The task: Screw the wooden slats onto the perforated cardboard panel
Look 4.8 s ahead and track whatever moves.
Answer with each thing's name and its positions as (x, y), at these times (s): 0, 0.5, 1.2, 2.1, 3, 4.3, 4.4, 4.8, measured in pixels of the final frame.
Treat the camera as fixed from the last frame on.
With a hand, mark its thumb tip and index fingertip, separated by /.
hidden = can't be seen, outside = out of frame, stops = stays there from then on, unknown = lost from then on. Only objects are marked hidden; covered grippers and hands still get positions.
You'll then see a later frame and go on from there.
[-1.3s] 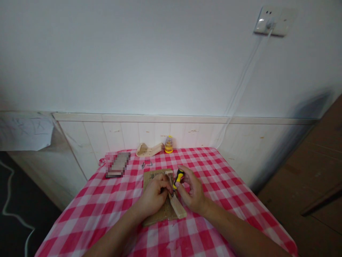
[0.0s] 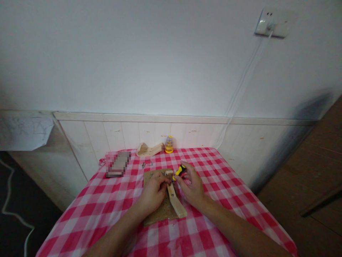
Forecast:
left hand: (163, 184)/(171, 183) (163, 184)/(170, 184) (165, 185)/(171, 186) (166, 189)/(172, 195) (163, 184)/(171, 184) (166, 186)/(172, 192) (166, 187)/(173, 194) (166, 189)/(173, 196)

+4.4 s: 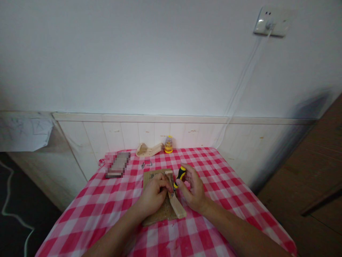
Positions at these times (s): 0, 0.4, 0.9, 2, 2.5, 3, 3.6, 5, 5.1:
left hand: (166, 187)/(172, 194) (165, 189)/(172, 196) (162, 183)/(169, 182) (162, 184)/(170, 184) (162, 185)/(169, 185) (165, 188)/(173, 194) (163, 185)/(170, 187) stops

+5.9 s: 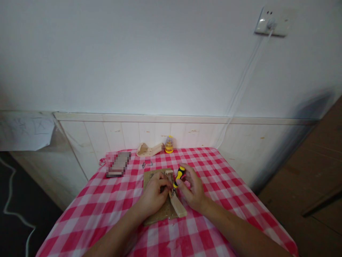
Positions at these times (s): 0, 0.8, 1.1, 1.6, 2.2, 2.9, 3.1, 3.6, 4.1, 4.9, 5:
left hand: (167, 187)/(173, 191) (163, 183)/(171, 181) (163, 184)/(171, 183) (164, 184)/(172, 184) (163, 184)/(171, 184) (163, 184)/(171, 183) (163, 184)/(172, 183) (164, 183)/(173, 186) (164, 184)/(172, 185) stops

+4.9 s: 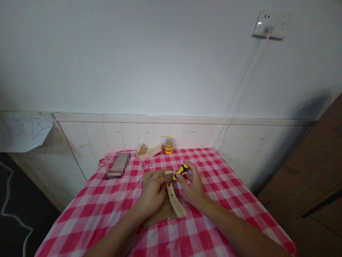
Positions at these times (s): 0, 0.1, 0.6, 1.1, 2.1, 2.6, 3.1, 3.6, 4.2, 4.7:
yellow and black screwdriver: (181, 171) (180, 171) (176, 174) (182, 173) (178, 177) (179, 178) (180, 171) (179, 172) (178, 174) (180, 178)
left hand: (163, 184)/(172, 184) (163, 184)/(171, 184) (163, 185)/(171, 185) (163, 185)/(172, 185) (164, 191)/(174, 197) (163, 186)/(173, 186) (161, 183)/(171, 178) (164, 184)/(173, 184) stops
right hand: (179, 173)/(183, 162) (178, 174)/(181, 162) (176, 176)/(176, 163) (180, 175)/(183, 164) (176, 180)/(178, 166) (173, 179)/(180, 167) (177, 174)/(181, 162) (177, 175)/(180, 162) (173, 177)/(177, 168) (177, 179)/(180, 164)

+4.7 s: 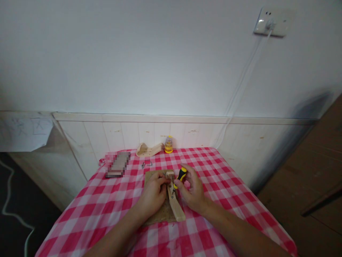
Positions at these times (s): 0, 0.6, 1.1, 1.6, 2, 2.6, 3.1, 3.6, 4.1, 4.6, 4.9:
right hand: (177, 178)/(180, 164) (180, 182)/(180, 165) (179, 182)/(179, 165) (180, 180)/(178, 164) (173, 183)/(179, 176) (177, 174)/(179, 165) (178, 175)/(178, 159) (175, 176)/(177, 162) (177, 179)/(181, 165) (179, 181)/(179, 164) (177, 181)/(178, 168)

